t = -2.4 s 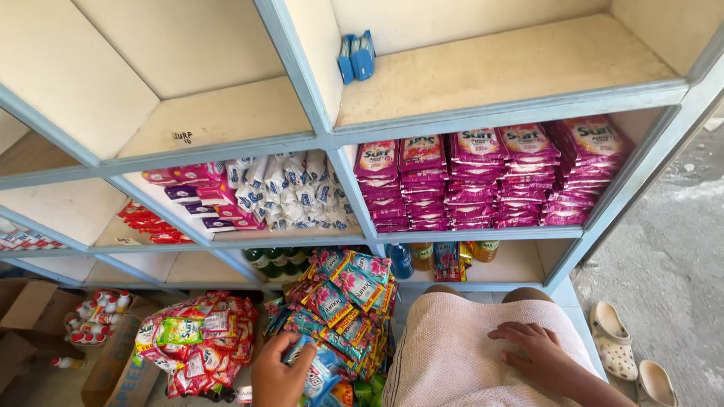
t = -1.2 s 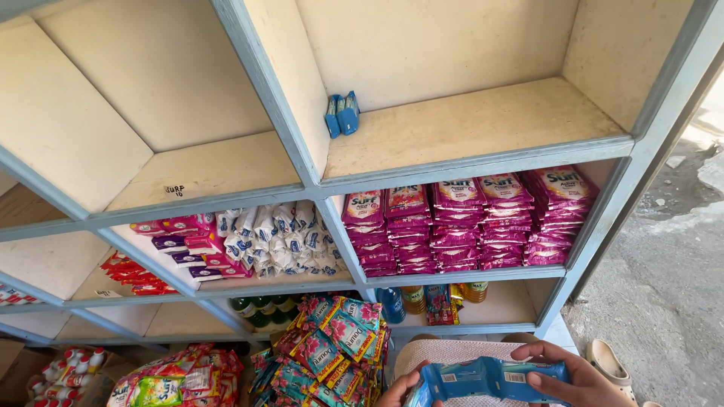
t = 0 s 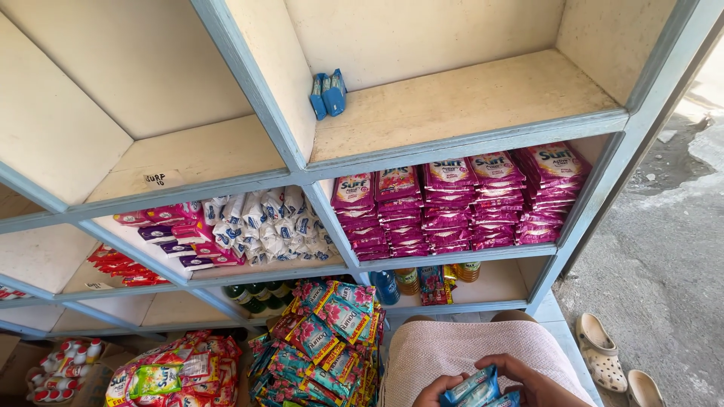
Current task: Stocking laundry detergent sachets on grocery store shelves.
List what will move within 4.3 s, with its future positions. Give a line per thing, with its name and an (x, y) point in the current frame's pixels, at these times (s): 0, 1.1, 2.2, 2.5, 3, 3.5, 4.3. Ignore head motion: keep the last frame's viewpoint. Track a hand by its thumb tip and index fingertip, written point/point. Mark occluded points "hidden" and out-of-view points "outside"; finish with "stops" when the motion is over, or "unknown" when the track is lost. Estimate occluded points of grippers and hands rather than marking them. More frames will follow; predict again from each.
strip of blue detergent bar packets: (480, 391) (475, 370) (476, 328) (464, 279) (426, 152) (391, 119) (367, 103)
left hand: (452, 375)/(468, 373) (446, 361)/(450, 352) (477, 361)/(455, 315) (468, 315)/(439, 263) (430, 184)/(406, 145) (391, 139)/(381, 112) (373, 130)/(361, 105)
right hand: (492, 386)/(479, 355) (492, 382)/(490, 353) (488, 357)/(486, 304) (478, 314)/(480, 249) (438, 186)/(441, 121) (399, 137)/(402, 113) (384, 122)/(388, 98)

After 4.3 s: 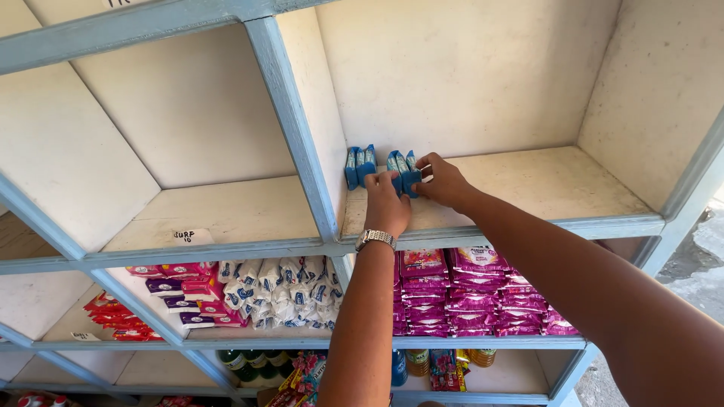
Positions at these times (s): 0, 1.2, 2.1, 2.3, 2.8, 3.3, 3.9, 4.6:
strip of blue detergent bar packets: (404, 173) (386, 167) stops
left hand: (404, 197)/(394, 172) (417, 205)/(380, 175) (421, 209)/(385, 176) (420, 208)/(386, 177) (418, 207)/(391, 179) (390, 192)/(390, 176) (411, 237)/(394, 226) (438, 252)/(408, 242)
right hand: (414, 190)/(419, 167) (406, 177)/(403, 162) (403, 182)/(400, 167) (408, 179)/(406, 165) (412, 179)/(406, 159) (431, 173)/(435, 139) outside/(596, 386) (586, 394)/(585, 379)

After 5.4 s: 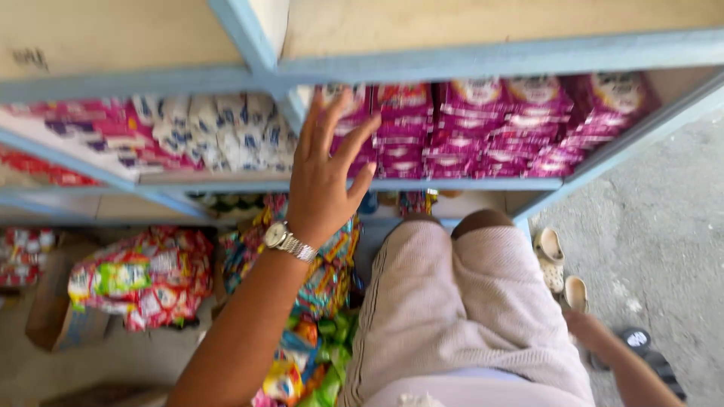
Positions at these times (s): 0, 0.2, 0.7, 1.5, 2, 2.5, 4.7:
yellow and red detergent bar packets: (287, 380) (287, 380) (287, 380) (287, 380) (287, 380) (270, 383) (441, 295)
left hand: (370, 162)/(363, 103) (306, 259)/(304, 232) (270, 360)/(264, 346) (262, 333)/(245, 321) (288, 371)/(249, 395) (267, 377)/(272, 373) (430, 304)/(411, 255)
right hand: (571, 301)/(568, 294) (587, 300)/(584, 291) (542, 260)/(539, 249) (428, 292)/(424, 281) (428, 291)/(425, 280) (427, 291)/(424, 280) (452, 295)/(449, 265)

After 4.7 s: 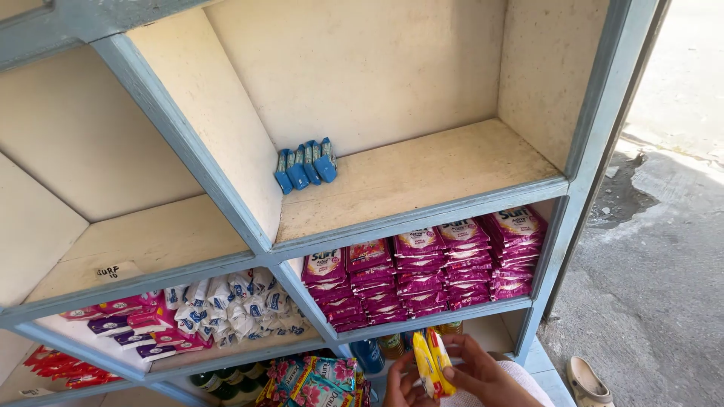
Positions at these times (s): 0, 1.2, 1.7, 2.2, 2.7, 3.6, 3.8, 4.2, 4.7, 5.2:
yellow and red detergent bar packets: (433, 363) (444, 156) (480, 140) (499, 126) (509, 120) (509, 122) stops
left hand: (437, 389)/(412, 348) (444, 181)/(436, 157) (477, 167)/(462, 134) (490, 152)/(488, 131) (494, 153)/(492, 125) (495, 158)/(494, 126) (496, 158)/(493, 125) (496, 161)/(497, 125) (480, 154)/(479, 119) (475, 140)/(480, 106)
right hand: (445, 365)/(440, 344) (459, 149)/(448, 138) (497, 142)/(488, 138) (510, 147)/(501, 129) (507, 153)/(518, 122) (509, 160)/(520, 137) (506, 165)/(516, 140) (506, 167)/(507, 143) (511, 168)/(504, 160) (493, 170)/(492, 169)

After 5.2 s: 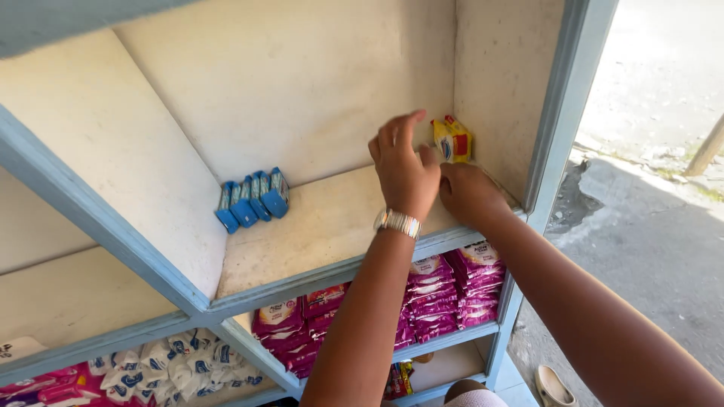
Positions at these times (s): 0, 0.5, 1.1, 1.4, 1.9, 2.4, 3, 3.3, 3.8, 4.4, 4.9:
left hand: (419, 149)/(421, 110) (335, 240)/(314, 218) (336, 290)/(312, 248) (386, 379)/(364, 338) outside outside outside outside outside outside outside
right hand: (443, 178)/(442, 177) (441, 208)/(444, 207) (456, 261)/(463, 210) outside/(451, 367) outside/(461, 395) (512, 388)/(508, 357) (499, 398)/(487, 365) (473, 390)/(461, 359) outside/(424, 390) outside/(424, 388) outside/(412, 392)

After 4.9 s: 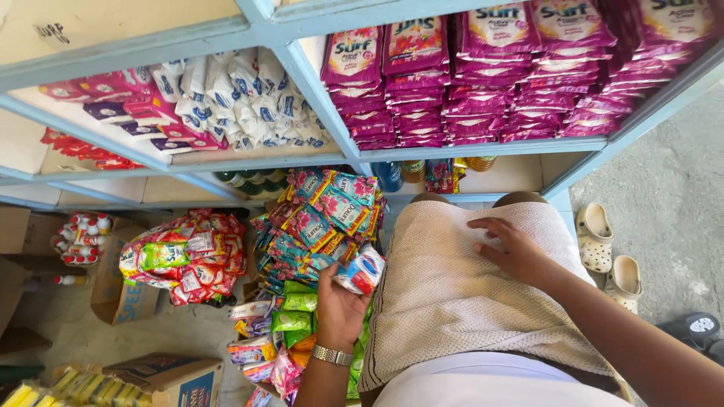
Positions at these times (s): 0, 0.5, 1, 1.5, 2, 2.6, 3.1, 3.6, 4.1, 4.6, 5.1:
light blue, white and red detergent bar packets: (361, 270) (423, 284) (437, 289) (464, 300) (497, 269) outside outside outside outside outside outside
left hand: (330, 265)/(344, 258) (373, 254)/(394, 237) (400, 265)/(407, 237) (418, 272)/(419, 258) (434, 244)/(435, 216) (559, 65)/outside outside outside outside outside outside
right hand: (475, 248)/(469, 225) (450, 277)/(438, 250) (453, 272)/(438, 248) (455, 267)/(451, 260) (487, 245)/(479, 219) (635, 23)/outside outside outside outside outside outside

